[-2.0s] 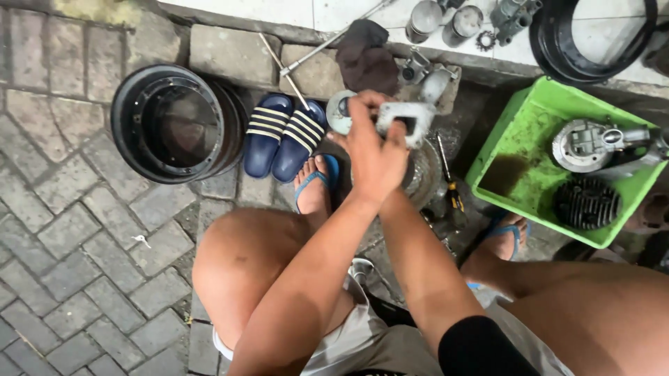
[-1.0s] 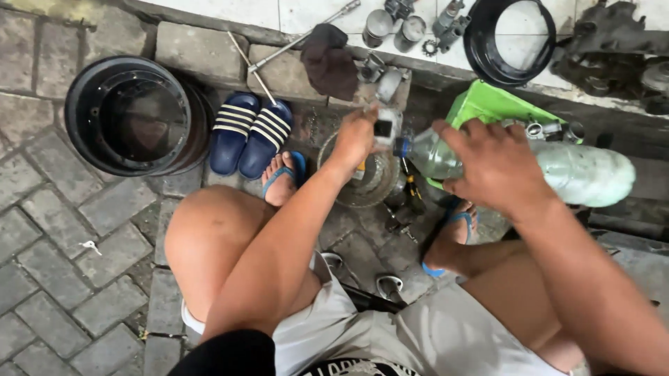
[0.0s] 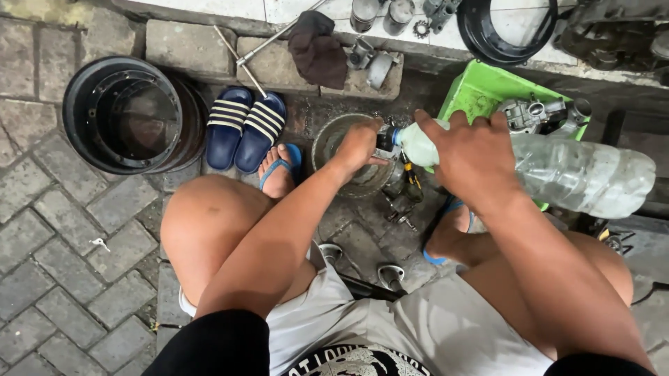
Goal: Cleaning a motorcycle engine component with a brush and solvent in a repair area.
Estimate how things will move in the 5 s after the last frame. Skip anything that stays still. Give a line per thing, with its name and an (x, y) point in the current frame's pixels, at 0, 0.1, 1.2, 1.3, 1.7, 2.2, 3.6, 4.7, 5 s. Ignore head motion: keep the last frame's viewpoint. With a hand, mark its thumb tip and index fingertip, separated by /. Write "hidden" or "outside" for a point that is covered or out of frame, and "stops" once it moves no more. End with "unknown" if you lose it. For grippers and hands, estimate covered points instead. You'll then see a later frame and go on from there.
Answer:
metal reed valve block: (386, 142) (385, 141) (388, 136) (388, 134) (380, 128) (384, 123) (382, 168) (346, 146) (352, 150)
clear plastic solvent bottle: (528, 167) (526, 168) (538, 184) (538, 184) (546, 184) (546, 168) (374, 84) (306, 105) (306, 105)
left hand: (383, 113)/(381, 124) (383, 114)/(383, 123) (381, 114)/(377, 122) (380, 118)/(378, 123) (370, 138)/(383, 117) (373, 133)/(381, 110) (369, 172)/(367, 165) (337, 145)/(327, 131) (346, 150)/(337, 140)
right hand: (441, 165)/(421, 117) (438, 166)/(421, 117) (456, 161)/(436, 123) (458, 165)/(435, 128) (458, 174)/(445, 123) (454, 165)/(442, 110) (370, 115)/(403, 50) (367, 144)/(365, 147) (350, 147)/(358, 145)

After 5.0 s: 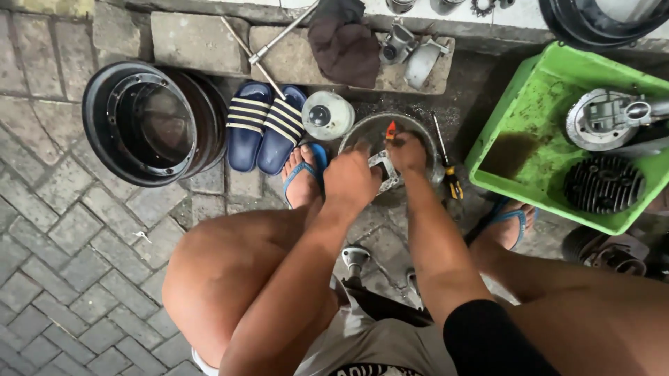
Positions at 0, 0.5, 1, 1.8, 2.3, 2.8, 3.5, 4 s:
metal reed valve block: (383, 170) (381, 162) (412, 161) (437, 175) (441, 166) (444, 163) (445, 164) (454, 168)
orange-handled paintbrush: (391, 135) (401, 165) (476, 214) (491, 289) (515, 281) (531, 264) (538, 263) (525, 285)
left hand: (375, 170)/(366, 157) (380, 164)/(369, 162) (409, 163)/(411, 144) (462, 211)/(436, 154) (461, 201)/(436, 138) (465, 198)/(437, 133) (469, 200)/(437, 137) (463, 190)/(455, 144)
right hand: (384, 143)/(394, 139) (398, 165)/(401, 169) (503, 211)/(472, 186) (466, 242)/(456, 234) (504, 230)/(494, 231) (520, 220)/(509, 216) (529, 222)/(525, 227) (505, 236)/(500, 233)

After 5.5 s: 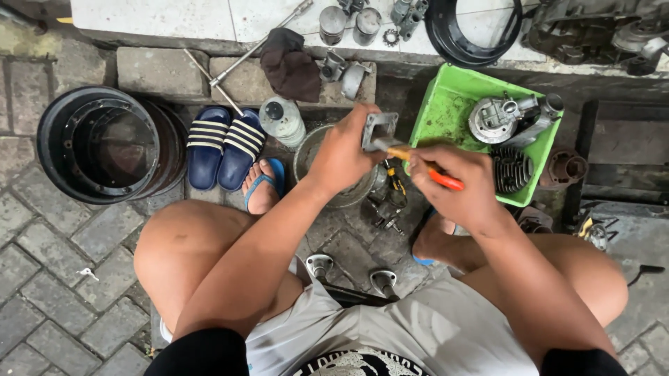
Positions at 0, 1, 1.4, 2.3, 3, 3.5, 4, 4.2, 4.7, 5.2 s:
metal reed valve block: (379, 132) (372, 125) (372, 127) (369, 122) (358, 115) (375, 127) stops
orange-handled paintbrush: (418, 163) (433, 147) (433, 151) (436, 142) (443, 128) (421, 139) (423, 130) (423, 131) (424, 132) (427, 135)
left hand: (387, 155)/(378, 112) (378, 139)/(375, 104) (386, 148)/(373, 102) (386, 146)/(369, 101) (378, 108)/(362, 120) (363, 122)/(368, 119) (361, 120)/(371, 120) (361, 121)/(368, 121) (362, 131)/(370, 118) (365, 133)/(375, 115)
right hand: (410, 158)/(411, 156) (429, 148)/(420, 144) (429, 150)/(420, 146) (433, 137)/(425, 136) (446, 121)/(437, 123) (415, 142)/(411, 134) (423, 130)/(416, 130) (423, 130)/(419, 129) (426, 133)/(419, 130) (423, 139)/(418, 130)

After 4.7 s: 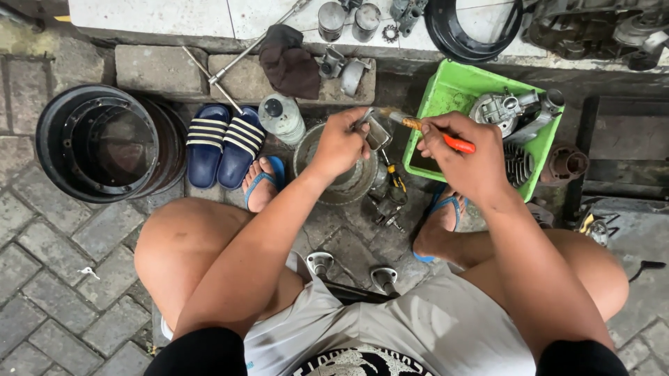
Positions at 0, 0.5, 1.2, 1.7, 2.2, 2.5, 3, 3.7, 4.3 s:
metal reed valve block: (374, 128) (375, 127) (377, 123) (376, 119) (377, 121) (381, 117) (404, 125) (405, 128) (398, 113)
orange-handled paintbrush: (423, 128) (427, 131) (428, 134) (428, 132) (437, 124) (467, 109) (433, 106) (429, 114) (468, 107)
left hand: (361, 128)/(370, 115) (364, 130)/(375, 111) (368, 121)/(376, 107) (366, 126)/(378, 106) (364, 119)/(376, 97) (361, 120)/(372, 97) (382, 120)/(377, 113) (385, 120)/(379, 118) (382, 109)/(378, 128)
right hand: (425, 129)/(418, 126) (422, 136)/(417, 126) (423, 137)/(418, 131) (425, 135)/(417, 130) (438, 124)/(432, 121) (469, 105)/(453, 108) (425, 127)/(422, 118) (421, 131)/(418, 128) (472, 107)/(469, 91)

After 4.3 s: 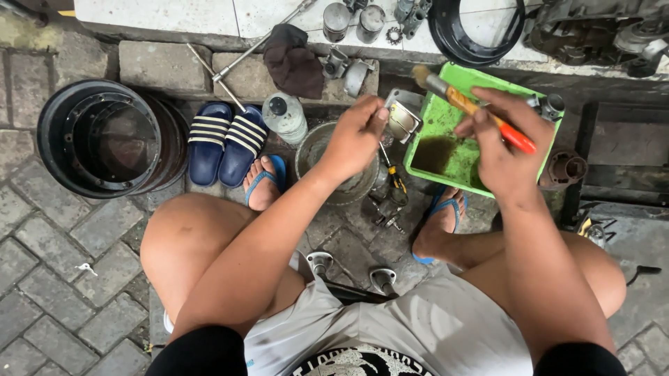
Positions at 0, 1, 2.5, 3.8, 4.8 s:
metal reed valve block: (402, 114) (396, 110) (384, 108) (394, 113) (402, 113)
orange-handled paintbrush: (473, 109) (448, 138) (465, 139) (446, 146) (461, 140)
left hand: (386, 110)/(382, 128) (381, 107)/(394, 118) (363, 113)/(376, 120) (388, 97)/(395, 120) (392, 110)/(394, 125)
right hand: (477, 109)/(474, 94) (449, 138)/(444, 131) (475, 131)/(460, 136) (445, 146)/(439, 148) (463, 135)/(456, 145)

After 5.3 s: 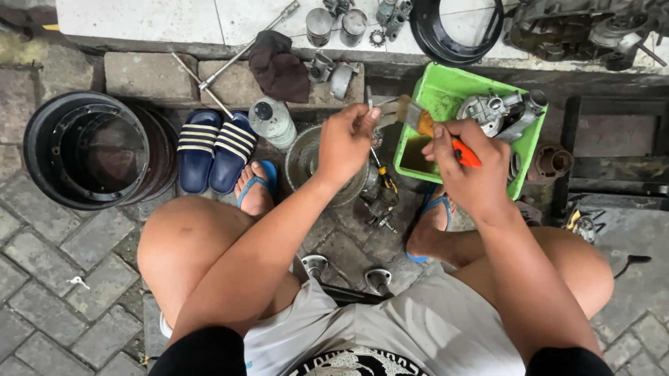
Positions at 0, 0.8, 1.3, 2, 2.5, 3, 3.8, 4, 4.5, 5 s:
metal reed valve block: (383, 112) (382, 111) (373, 114) (369, 109) (366, 110) (372, 117) (368, 121) (371, 123) (367, 112) (367, 106)
orange-handled paintbrush: (437, 132) (417, 152) (438, 134) (435, 147) (437, 149) (443, 138) (430, 147) (437, 136) (426, 159) (417, 151)
left hand: (374, 112)/(377, 118) (372, 106)/(380, 121) (360, 105)/(366, 123) (348, 104)/(360, 101) (348, 100)/(361, 102) (366, 100)/(367, 102) (358, 100)/(361, 114) (363, 101)/(367, 111) (348, 99)/(358, 100) (347, 98)/(355, 96)
right hand: (443, 125)/(436, 138) (411, 147)/(407, 152) (439, 130)/(430, 135) (434, 140)/(427, 147) (432, 141)/(428, 148) (449, 136)/(440, 137) (432, 139)/(423, 146) (443, 135)/(433, 139) (414, 154)/(417, 162) (418, 164)/(415, 158)

